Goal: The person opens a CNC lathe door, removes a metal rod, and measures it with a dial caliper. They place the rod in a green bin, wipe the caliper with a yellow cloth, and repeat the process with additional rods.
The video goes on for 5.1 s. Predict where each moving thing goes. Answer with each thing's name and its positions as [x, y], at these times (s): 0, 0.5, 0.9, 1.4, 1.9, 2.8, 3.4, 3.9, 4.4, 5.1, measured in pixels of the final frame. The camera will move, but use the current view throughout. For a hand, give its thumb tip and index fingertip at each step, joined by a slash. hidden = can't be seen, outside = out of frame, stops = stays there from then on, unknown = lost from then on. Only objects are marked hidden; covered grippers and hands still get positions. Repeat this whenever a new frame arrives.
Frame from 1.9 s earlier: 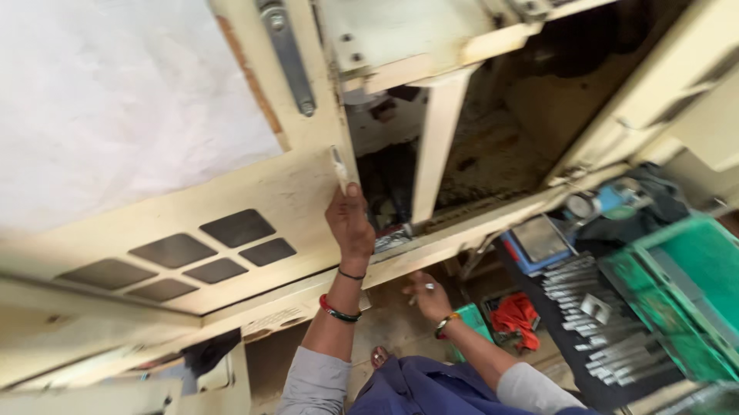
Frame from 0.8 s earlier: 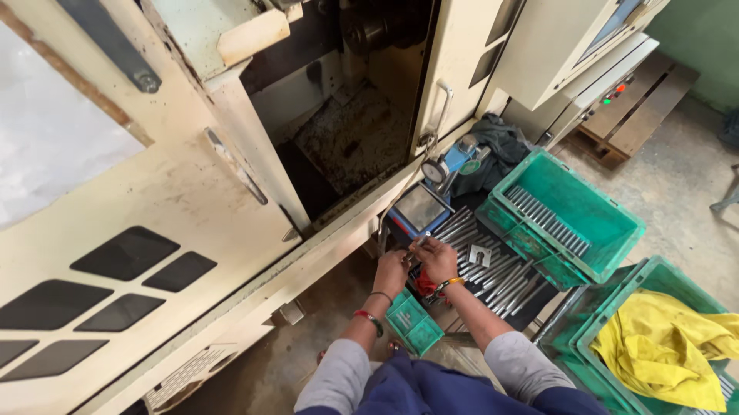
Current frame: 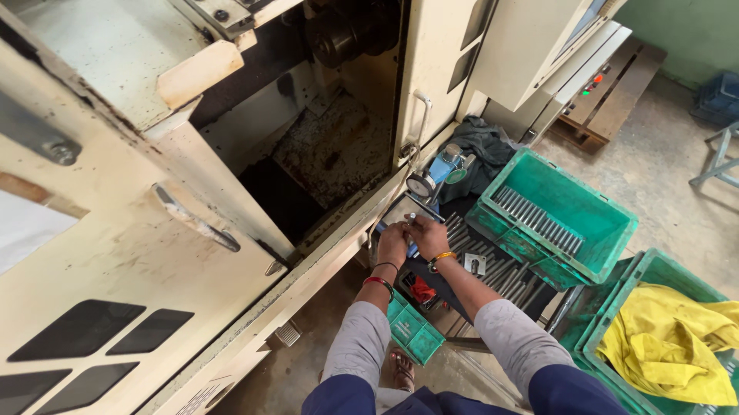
shiny metal rod: [410, 220] [412, 218] [413, 212] [416, 209] [414, 208] [414, 210] [382, 312] [379, 322] [375, 330] [367, 322]
flat metal snap gauge: [475, 265] [475, 265] [475, 265] [475, 265] [475, 265] [475, 265] [475, 265] hidden hidden [409, 336]
left hand: [408, 225]/[409, 223] [409, 225]/[411, 222] [412, 218]/[412, 215] [413, 216]/[412, 217] [412, 215]/[411, 216] [413, 215]/[414, 213] [394, 325]/[389, 313] [398, 339]/[389, 325] [397, 348]/[388, 334] [394, 339]/[381, 339]
right hand: [405, 225]/[407, 214] [409, 224]/[408, 215] [410, 217]/[411, 211] [411, 214]/[413, 207] [411, 213]/[413, 205] [412, 213]/[410, 205] [442, 284]/[451, 271] [455, 257]/[472, 241] [464, 244]/[484, 239] [416, 313]/[404, 323]

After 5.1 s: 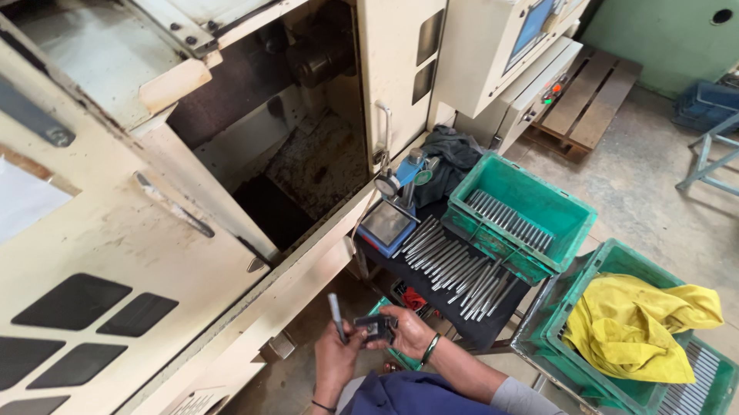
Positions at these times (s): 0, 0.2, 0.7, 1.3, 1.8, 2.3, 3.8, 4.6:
shiny metal rod: [337, 317] [313, 315] [340, 290] [362, 279] [361, 289] [355, 307] [318, 324] [310, 318]
flat metal snap gauge: [375, 329] [353, 314] [375, 291] [376, 291] [367, 301] [353, 315] [348, 322] [346, 332]
left hand: [362, 332]/[349, 333] [345, 322]/[334, 327] [349, 306]/[344, 297] [356, 296]/[350, 277] [362, 304]/[349, 294] [348, 321]/[342, 316] [346, 335]/[327, 340] [325, 332]/[318, 329]
right hand: [382, 308]/[371, 317] [369, 307]/[368, 303] [380, 266]/[376, 283] [377, 259]/[366, 273] [370, 275]/[362, 290] [349, 293]/[350, 308] [364, 299]/[354, 305] [343, 303]/[340, 320]

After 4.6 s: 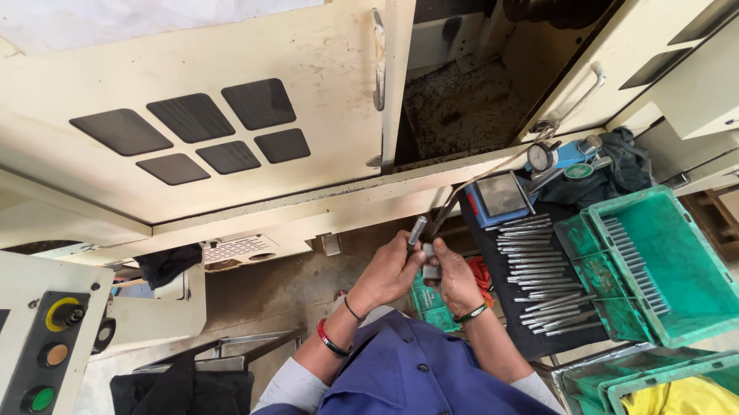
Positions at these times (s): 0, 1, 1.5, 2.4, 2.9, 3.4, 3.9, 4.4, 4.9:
shiny metal rod: [416, 233] [443, 265] [455, 273] [479, 303] [493, 288] [560, 260] [690, 277] hidden hidden
flat metal snap gauge: [431, 265] [445, 269] [452, 278] [472, 324] [528, 263] hidden hidden hidden hidden
left hand: [423, 252]/[417, 247] [426, 270]/[424, 262] [436, 283]/[437, 275] [490, 309]/[478, 310] [499, 295]/[482, 298] [545, 268]/[554, 262] [641, 265]/[640, 269] [635, 268]/[632, 273] [624, 269]/[636, 277]
right hand: [440, 240]/[428, 253] [452, 240]/[436, 262] [456, 244]/[445, 264] [477, 285]/[472, 296] [544, 251]/[537, 263] [559, 259]/[552, 254] [694, 264]/[699, 264] [615, 284]/[624, 285] [638, 269]/[647, 270]

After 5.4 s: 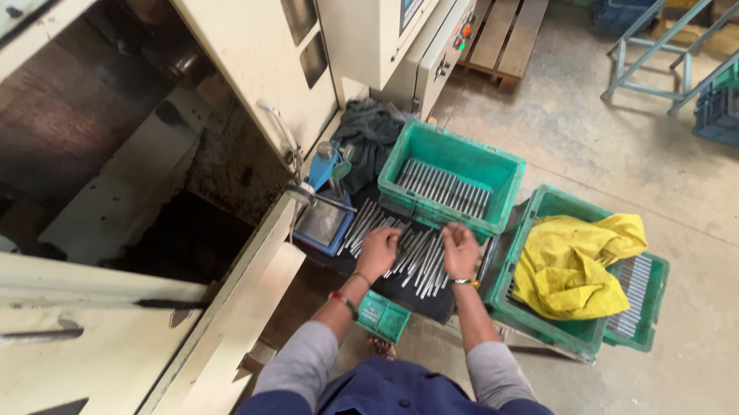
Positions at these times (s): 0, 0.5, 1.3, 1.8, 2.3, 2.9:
shiny metal rod: hidden hidden [434, 254] [352, 315] [142, 305] [122, 320]
left hand: [395, 238]/[399, 234] [344, 324]/[345, 319] [338, 329]/[339, 324] [299, 328]/[302, 330] [107, 404]/[118, 376] outside
right hand: [444, 225]/[447, 227] [430, 260]/[451, 244] [414, 260]/[433, 244] [330, 293]/[341, 305] [105, 338]/[107, 320] [93, 327]/[92, 325]

